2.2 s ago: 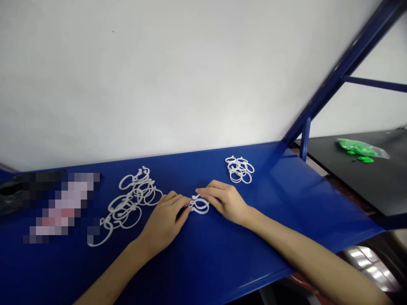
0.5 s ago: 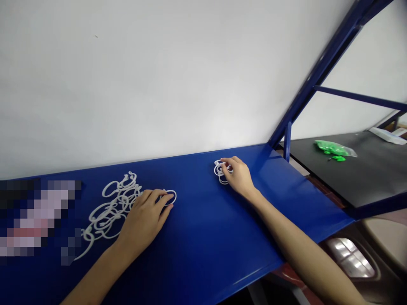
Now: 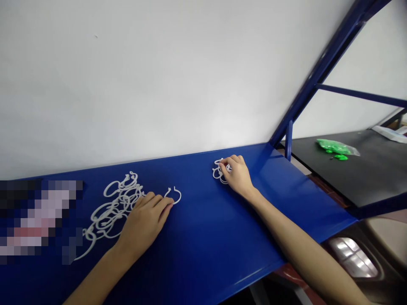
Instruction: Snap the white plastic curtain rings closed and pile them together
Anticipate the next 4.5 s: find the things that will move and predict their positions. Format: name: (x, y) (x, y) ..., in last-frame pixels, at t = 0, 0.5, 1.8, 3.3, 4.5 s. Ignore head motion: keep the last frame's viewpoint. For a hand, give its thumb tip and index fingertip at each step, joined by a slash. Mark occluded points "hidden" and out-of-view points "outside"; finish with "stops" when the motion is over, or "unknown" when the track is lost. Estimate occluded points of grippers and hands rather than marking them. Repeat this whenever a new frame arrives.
white plastic curtain ring: (173, 197) (186, 200) (242, 169) (245, 177) hidden
white plastic curtain ring: hidden hidden hidden (183, 212) (239, 168)
left hand: (171, 204)/(173, 203) (181, 212)/(185, 207) (144, 196)/(145, 187) (181, 207)/(179, 203) (142, 189)/(140, 179)
right hand: (222, 163)/(220, 165) (191, 199)/(191, 199) (238, 164)/(236, 164) (188, 213)/(185, 207) (238, 166)/(237, 166)

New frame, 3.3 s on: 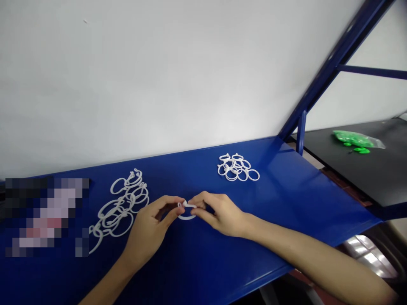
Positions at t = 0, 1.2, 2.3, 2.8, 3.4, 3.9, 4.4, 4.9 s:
white plastic curtain ring: (187, 211) (245, 164) hidden hidden hidden hidden hidden hidden
white plastic curtain ring: hidden hidden hidden hidden (177, 206) (189, 214) (212, 179) (221, 171)
left hand: (185, 206)/(183, 202) (146, 186)/(143, 176) (137, 191)/(140, 184) (133, 189)/(136, 185) (166, 199)/(172, 189) (184, 208)/(187, 209) (169, 200)/(173, 192) (147, 195)/(149, 194)
right hand: (192, 212)/(189, 207) (244, 162)/(244, 162) (254, 159)/(254, 162) (251, 155)/(253, 151) (187, 220)/(188, 199) (195, 212)/(189, 214) (217, 176)/(214, 176) (243, 163)/(244, 163)

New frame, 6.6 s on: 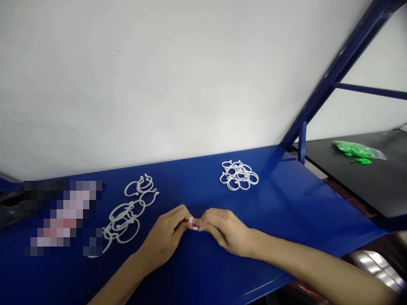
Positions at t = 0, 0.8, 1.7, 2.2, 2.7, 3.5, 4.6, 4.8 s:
white plastic curtain ring: (194, 225) (201, 224) (236, 168) hidden hidden hidden hidden hidden
white plastic curtain ring: (148, 197) (148, 197) hidden hidden (158, 198) (189, 212) (193, 217) (194, 212)
left hand: (189, 217)/(188, 230) (198, 218)/(196, 225) (159, 194)/(160, 190) (160, 196)/(156, 189) (166, 198)/(166, 194) (188, 208)/(189, 208) (190, 213)/(193, 217) (189, 209)/(191, 204)
right hand: (202, 228)/(195, 233) (200, 215)/(201, 215) (233, 163)/(230, 164) (225, 163)/(224, 164) (218, 172)/(215, 171) (194, 212)/(190, 215) (201, 216)/(195, 219) (198, 206)/(194, 205)

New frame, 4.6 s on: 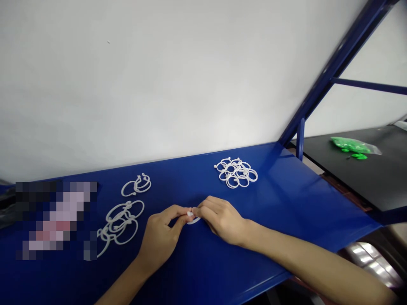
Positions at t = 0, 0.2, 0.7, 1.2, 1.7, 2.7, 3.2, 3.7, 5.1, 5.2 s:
white plastic curtain ring: (193, 217) (194, 211) (243, 167) hidden hidden hidden hidden hidden hidden hidden
white plastic curtain ring: hidden hidden hidden (153, 189) (152, 193) (189, 214) (185, 211) (197, 213) (240, 167) (240, 167)
left hand: (189, 212)/(192, 216) (189, 209)/(190, 203) (155, 192)/(150, 182) (157, 195)/(158, 187) (159, 188)/(154, 183) (190, 216)/(192, 199) (195, 216)/(185, 201) (192, 207)/(191, 211) (168, 200)/(168, 197) (168, 200)/(168, 198)
right hand: (200, 215)/(195, 218) (197, 205)/(194, 204) (241, 161)/(239, 162) (238, 163)/(237, 165) (227, 170)/(224, 171) (198, 217)/(194, 209) (194, 218)/(198, 211) (197, 208)/(197, 208) (243, 162)/(240, 163) (243, 162)/(240, 162)

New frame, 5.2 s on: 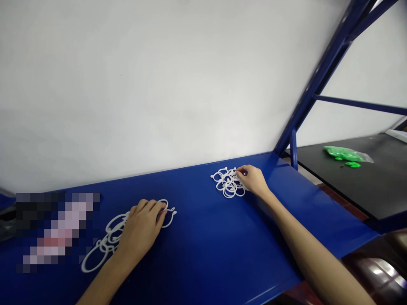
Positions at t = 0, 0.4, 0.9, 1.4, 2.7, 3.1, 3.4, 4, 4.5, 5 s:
white plastic curtain ring: (162, 205) (166, 202) (190, 214) (195, 218) (232, 177) hidden hidden hidden hidden hidden
white plastic curtain ring: (166, 217) (166, 217) (166, 217) (166, 217) (177, 217) (177, 216) (183, 220) (187, 213) (192, 216) (191, 215)
left hand: (166, 210)/(166, 208) (171, 209)/(170, 210) (181, 225)/(193, 224) (188, 217)/(191, 216) (172, 213)/(165, 221) (173, 212)/(163, 225) (183, 219)/(177, 233) (185, 217)/(187, 219) (184, 219)/(188, 219) (186, 221)/(191, 215)
right hand: (239, 172)/(236, 172) (222, 178)/(220, 180) (196, 214)/(193, 202) (197, 211)/(199, 217) (230, 174)/(228, 175) (223, 177)/(220, 179) (190, 227)/(188, 219) (194, 221)/(192, 222) (195, 223)/(192, 229) (194, 224)/(190, 226)

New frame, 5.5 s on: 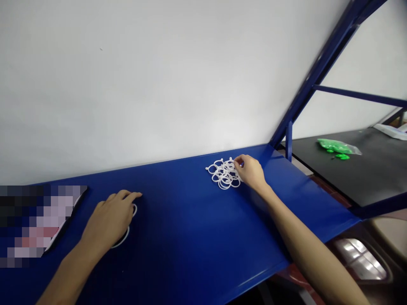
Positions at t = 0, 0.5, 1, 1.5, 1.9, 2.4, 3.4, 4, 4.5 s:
white plastic curtain ring: (130, 211) (145, 197) (178, 219) (186, 213) (183, 218) (232, 170) (238, 190) stops
white plastic curtain ring: hidden (151, 216) (151, 216) (151, 216) (151, 216) (151, 216) (167, 202) (180, 217) (184, 215)
left hand: (131, 203)/(139, 195) (138, 192)/(135, 196) (177, 207)/(172, 218) (180, 212)/(184, 214) (177, 216)/(186, 221) (149, 206)/(157, 197) (160, 200)/(157, 199) (177, 205)/(183, 213) (179, 210)/(184, 215)
right hand: (236, 162)/(235, 162) (238, 160)/(237, 161) (187, 221)/(178, 218) (191, 212)/(184, 208) (190, 223)/(187, 223) (227, 167)/(224, 167) (199, 197)/(193, 192) (188, 217)/(186, 215) (190, 216)/(184, 215)

